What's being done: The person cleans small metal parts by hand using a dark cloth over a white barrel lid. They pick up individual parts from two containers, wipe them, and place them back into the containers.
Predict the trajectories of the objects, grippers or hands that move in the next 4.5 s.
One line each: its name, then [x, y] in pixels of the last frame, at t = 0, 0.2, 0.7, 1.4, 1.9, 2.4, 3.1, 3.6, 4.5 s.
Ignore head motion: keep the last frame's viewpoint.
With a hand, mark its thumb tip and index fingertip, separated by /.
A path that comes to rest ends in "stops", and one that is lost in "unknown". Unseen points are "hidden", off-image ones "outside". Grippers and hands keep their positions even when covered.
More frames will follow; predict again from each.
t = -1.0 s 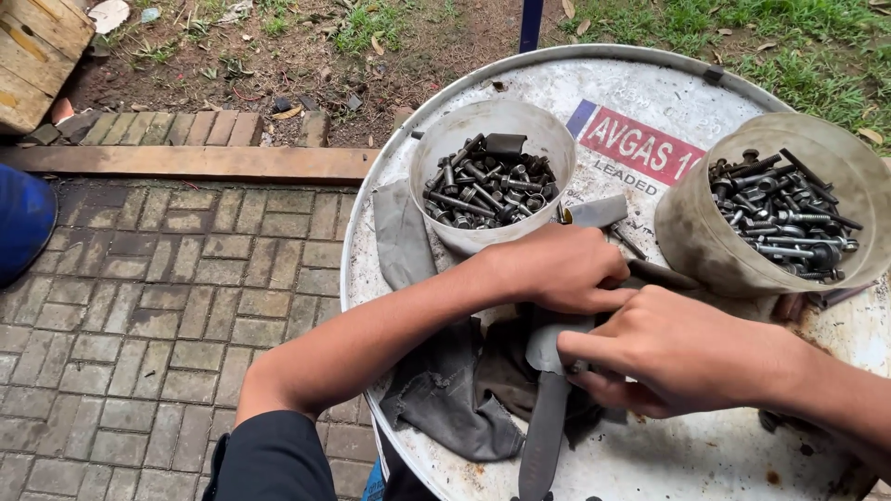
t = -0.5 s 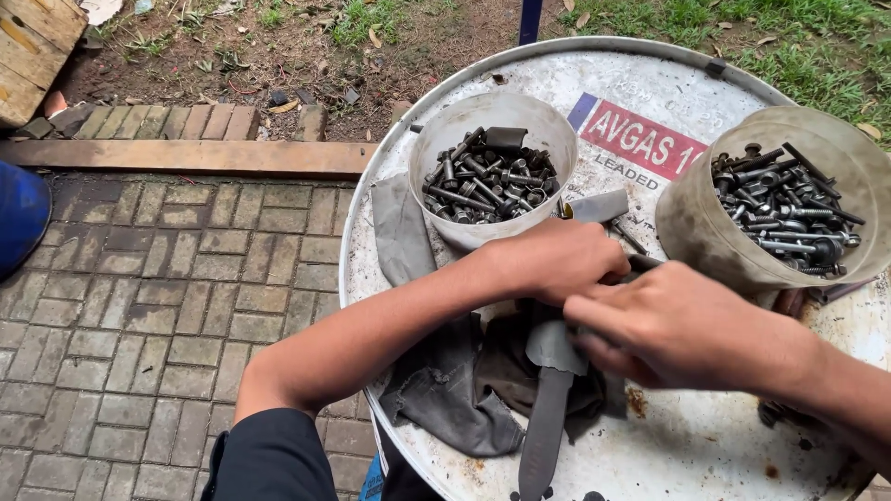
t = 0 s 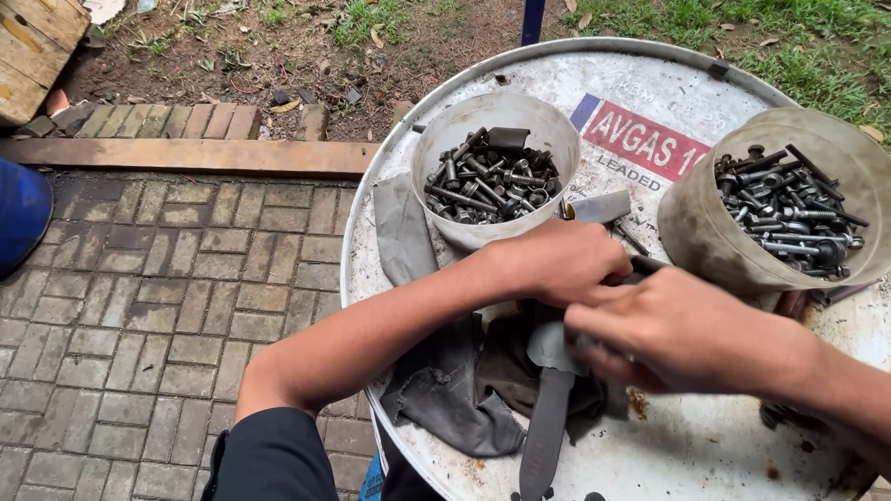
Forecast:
small metal bolt: [585, 342] [582, 361] [578, 328] [579, 354] [577, 327] [583, 339] [576, 322] [575, 355] [575, 355]
left hand: [644, 292]/[594, 289] [643, 293]/[595, 290] [615, 294]/[593, 292] [640, 294]/[593, 288] [612, 292]/[592, 291] [641, 292]/[590, 289] [606, 291]/[592, 292] [634, 294]/[590, 290] [636, 295]/[593, 289]
right hand: [581, 345]/[594, 339] [584, 365]/[606, 363] [584, 337]/[585, 325] [583, 361]/[606, 356] [582, 337]/[588, 326] [579, 352]/[589, 339] [581, 335]/[587, 317] [583, 363]/[601, 358] [580, 361]/[601, 359]

